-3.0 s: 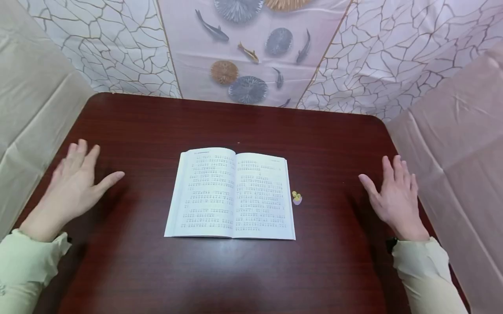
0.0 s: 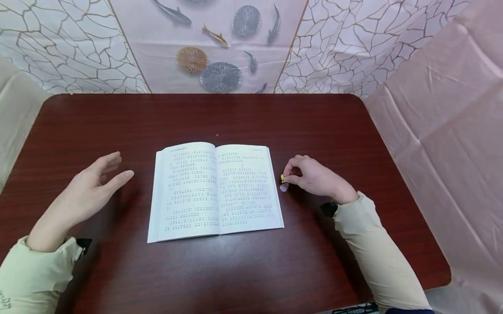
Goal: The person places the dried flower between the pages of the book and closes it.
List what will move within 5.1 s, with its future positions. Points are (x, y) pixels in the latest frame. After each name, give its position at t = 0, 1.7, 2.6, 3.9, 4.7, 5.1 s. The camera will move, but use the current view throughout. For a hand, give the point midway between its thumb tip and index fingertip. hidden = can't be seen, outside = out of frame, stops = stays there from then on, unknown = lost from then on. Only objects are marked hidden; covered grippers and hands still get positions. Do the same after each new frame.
yellow dried flower: (283, 178) (253, 186) stops
right hand: (289, 179) (260, 184) (259, 184) (290, 179) (290, 186) (291, 187)

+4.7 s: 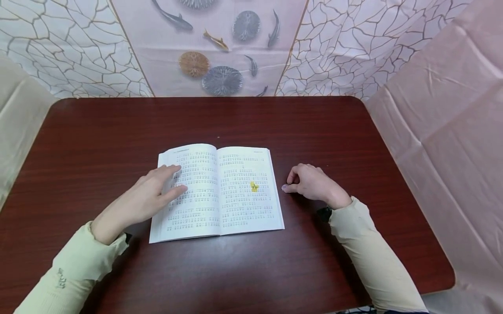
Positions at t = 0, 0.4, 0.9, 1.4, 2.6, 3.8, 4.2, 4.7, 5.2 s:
pink dried petal: (284, 188) (285, 187) (284, 186) (285, 185) (286, 184) (284, 181) (283, 181) (286, 176) (288, 167)
left hand: (189, 177) (193, 179) (193, 179) (193, 180) (193, 180) (198, 183) (200, 181) (220, 178) (232, 184)
right hand: (291, 187) (291, 188) (291, 188) (291, 187) (292, 187) (290, 184) (290, 184) (292, 180) (292, 171)

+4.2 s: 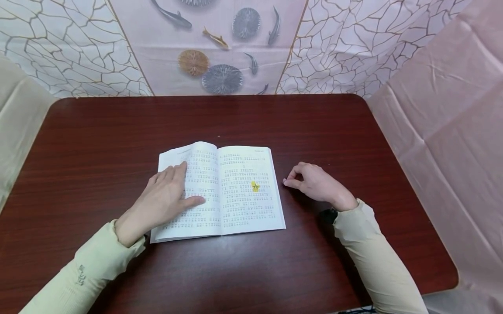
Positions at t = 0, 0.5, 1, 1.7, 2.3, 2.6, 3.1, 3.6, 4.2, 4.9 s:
pink dried petal: (284, 181) (287, 176) (289, 166) (266, 178) (258, 189) (255, 187) (257, 186) (256, 183) (258, 187) (261, 190)
left hand: (200, 181) (220, 178) (232, 184) (245, 219) (225, 204) (217, 199) (190, 180) (173, 173) (176, 175) (168, 166)
right hand: (291, 184) (293, 180) (294, 170) (272, 179) (264, 188) (262, 186) (264, 183) (266, 182) stops

